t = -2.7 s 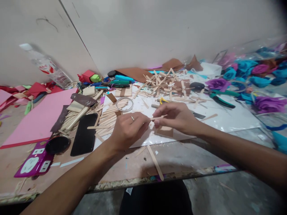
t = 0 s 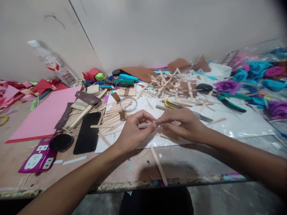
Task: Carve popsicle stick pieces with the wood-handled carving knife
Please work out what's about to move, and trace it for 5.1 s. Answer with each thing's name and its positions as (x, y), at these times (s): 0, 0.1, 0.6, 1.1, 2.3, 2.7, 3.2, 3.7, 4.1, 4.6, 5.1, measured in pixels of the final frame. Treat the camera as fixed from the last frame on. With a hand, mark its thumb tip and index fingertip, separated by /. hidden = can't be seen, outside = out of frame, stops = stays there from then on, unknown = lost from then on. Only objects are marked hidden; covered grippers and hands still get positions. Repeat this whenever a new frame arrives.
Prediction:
left hand: (159, 126)/(155, 123) (160, 126)/(155, 123) (159, 124)/(153, 118) (158, 123)/(154, 119) (159, 127)/(154, 118) (158, 125)/(152, 119) (156, 123)/(152, 122) (159, 127)/(155, 120) (156, 126)/(156, 124) (157, 126)/(157, 125) (159, 126)/(156, 130)

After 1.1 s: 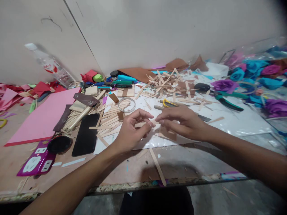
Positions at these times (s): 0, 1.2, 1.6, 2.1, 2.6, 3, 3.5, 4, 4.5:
left hand: (155, 123)/(151, 119) (156, 127)/(151, 119) (155, 125)/(149, 119) (153, 123)/(149, 122) (156, 127)/(152, 121) (153, 126)/(153, 124) (154, 126)/(154, 125) (156, 126)/(153, 130) (158, 124)/(152, 128)
right hand: (161, 122)/(156, 124) (158, 126)/(153, 128) (159, 126)/(154, 127) (156, 126)/(151, 122) (158, 125)/(152, 121) (160, 125)/(155, 125) (157, 126)/(155, 125) stops

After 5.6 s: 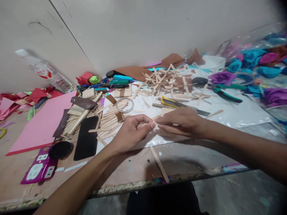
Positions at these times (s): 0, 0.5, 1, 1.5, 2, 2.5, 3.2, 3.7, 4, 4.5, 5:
small bunch of popsicle stick pieces: (154, 124) (154, 124) (155, 124) (155, 124) (154, 125) (152, 124) (151, 123) (152, 123) (151, 122) (125, 99) (119, 97)
left hand: (158, 123)/(152, 129) (158, 124)/(151, 130) (157, 123)/(150, 130) (156, 123)/(151, 129) (158, 124)/(151, 130) (155, 125)/(150, 128) (148, 124)/(147, 121) (154, 125)/(151, 129) (155, 127)/(150, 130) (127, 103)/(123, 107) (119, 97)/(119, 102)
right hand: (160, 129)/(155, 128) (161, 129)/(156, 126) (160, 129)/(156, 126) (160, 128)/(155, 127) (159, 129)/(155, 129) (157, 127)/(152, 129) (156, 127)/(153, 129) (155, 128)/(152, 131) (155, 128)/(151, 131) (147, 112)/(147, 113) (130, 110)/(130, 111)

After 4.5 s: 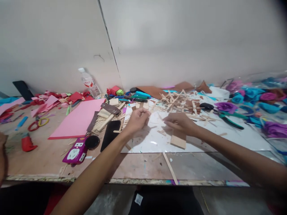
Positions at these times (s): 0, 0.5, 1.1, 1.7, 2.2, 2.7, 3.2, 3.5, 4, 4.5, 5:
small bunch of popsicle stick pieces: (151, 110) (146, 108) (155, 114) (153, 113) (156, 116) (157, 117) (159, 120) (161, 120) (161, 122) (159, 118) (159, 120)
coil of thin silver wire: (145, 116) (146, 118) (160, 124) (158, 124) (158, 127) (158, 125) hidden hidden hidden (160, 130) (161, 131)
left hand: (152, 113)/(148, 116) (146, 108)/(144, 111) (159, 115)/(152, 118) (154, 115)/(151, 119) (156, 118)/(154, 121) (156, 120)/(156, 122) (159, 122)/(158, 125) (160, 123)/(160, 125) (162, 125)/(160, 126) (161, 118)/(156, 122) (164, 118)/(158, 122)
right hand: (164, 122)/(163, 123) (150, 119)/(149, 120) (165, 121)/(163, 121) (164, 120)/(163, 123) (162, 124)/(165, 126) (161, 125)/(159, 127) (162, 129)/(163, 133) (163, 128)/(162, 130) (163, 137)/(162, 138) (164, 123)/(166, 118) (162, 124)/(163, 123)

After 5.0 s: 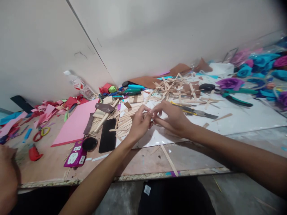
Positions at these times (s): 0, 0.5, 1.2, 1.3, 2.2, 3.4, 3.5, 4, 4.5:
small bunch of popsicle stick pieces: (150, 113) (154, 111) (154, 112) (154, 113) (155, 111) stops
left hand: (156, 110)/(151, 115) (156, 111)/(153, 116) (154, 110)/(154, 116) (158, 114)/(154, 120) (154, 112)/(151, 118) stops
right hand: (153, 116)/(154, 116) (158, 108)/(160, 101) (157, 113)/(158, 108) (158, 112)/(159, 108) (160, 103)/(161, 104) (152, 115)/(160, 99) (153, 113)/(159, 97) (153, 113)/(160, 98) (155, 110)/(158, 100)

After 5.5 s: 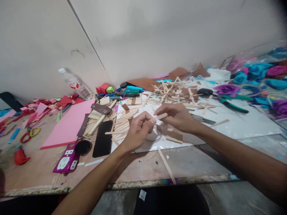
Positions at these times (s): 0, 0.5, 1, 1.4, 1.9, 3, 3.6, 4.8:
small bunch of popsicle stick pieces: (157, 118) (156, 120) (156, 120) (155, 121) (153, 112) (152, 116) (154, 113) (150, 117)
left hand: (156, 118)/(151, 126) (159, 124)/(155, 130) (157, 123)/(154, 127) (154, 119)/(151, 125) (151, 117)/(148, 124) (152, 118)/(150, 124) (151, 115)/(148, 121) (158, 120)/(154, 122)
right hand: (157, 118)/(155, 117) (160, 117)/(157, 118) (158, 120)/(158, 111) (160, 126)/(157, 119) (154, 115)/(160, 109) (153, 119)/(154, 122) (155, 116)/(157, 116) (156, 114)/(157, 118)

